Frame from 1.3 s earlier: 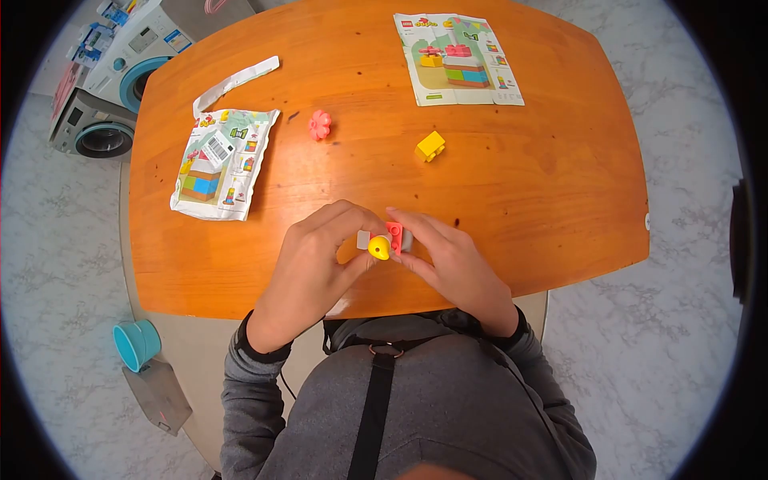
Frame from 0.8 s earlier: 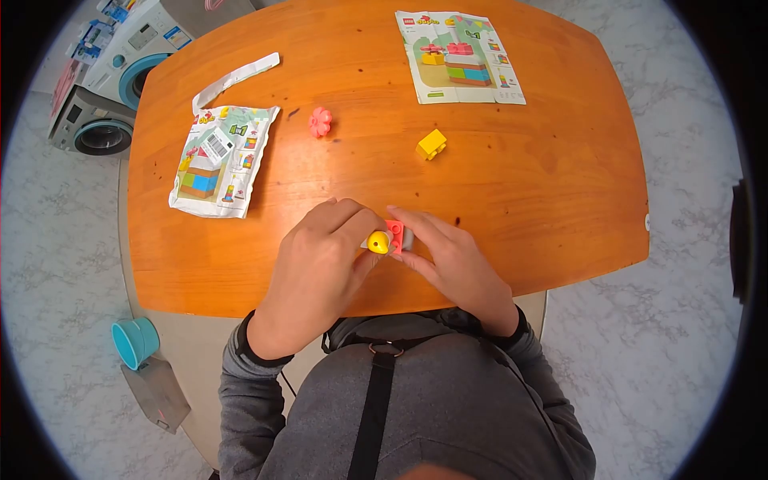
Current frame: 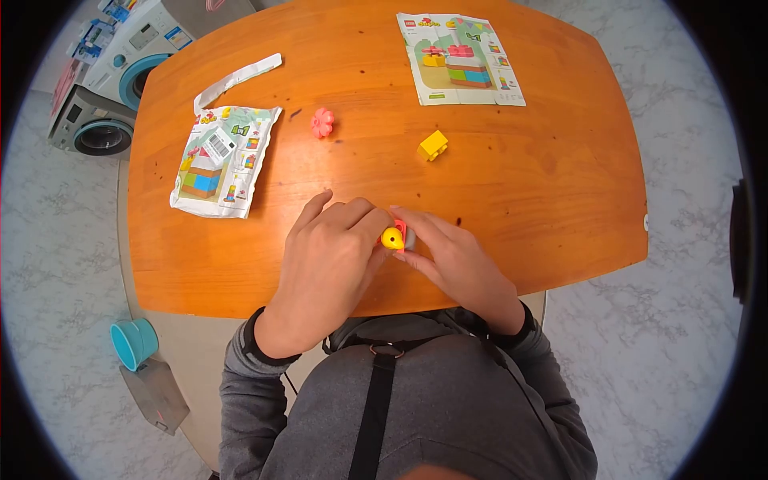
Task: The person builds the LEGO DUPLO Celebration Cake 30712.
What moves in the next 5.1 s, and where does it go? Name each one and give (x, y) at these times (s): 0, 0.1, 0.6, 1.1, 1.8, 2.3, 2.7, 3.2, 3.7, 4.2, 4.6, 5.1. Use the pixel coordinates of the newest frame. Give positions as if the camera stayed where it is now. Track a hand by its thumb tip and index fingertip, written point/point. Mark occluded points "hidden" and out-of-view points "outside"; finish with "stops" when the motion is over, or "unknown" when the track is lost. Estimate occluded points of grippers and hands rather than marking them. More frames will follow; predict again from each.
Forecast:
yellow and white toy candle: (392, 239) (392, 241) (390, 215) (396, 184) stops
pink and white DUPLO cake stack: (402, 233) (402, 234) (385, 220) (390, 196) stops
pink flower piece: (323, 122) (323, 122) (321, 124) (327, 135) (326, 157) (315, 232) (327, 278) (347, 262) (364, 255) (339, 230) (324, 172) (327, 174)
yellow DUPLO brick: (433, 145) (433, 145) (433, 145) (433, 145) (432, 160) (389, 265) (357, 254) (365, 246) (360, 239) (354, 230) (340, 173) (333, 187)
left hand: (377, 241)/(381, 223) (379, 246)/(378, 224) (330, 152)/(320, 110) (331, 145)/(326, 118) (327, 169)/(329, 143) (321, 244)/(320, 208) (341, 287)/(323, 258) (359, 273)/(347, 244) (370, 267)/(360, 237) (347, 242)/(339, 212) (334, 183)/(323, 155) (292, 298)/(286, 281)
right hand: (402, 251)/(398, 206) (404, 252)/(398, 205) (403, 231)/(400, 200) (423, 204)/(422, 175) (436, 169)/(433, 148) (396, 275)/(395, 239) (345, 258)/(361, 235) (366, 241)/(380, 235) (376, 241)/(381, 235) (400, 254)/(403, 240) (410, 260)/(411, 248) (411, 255)/(412, 247)

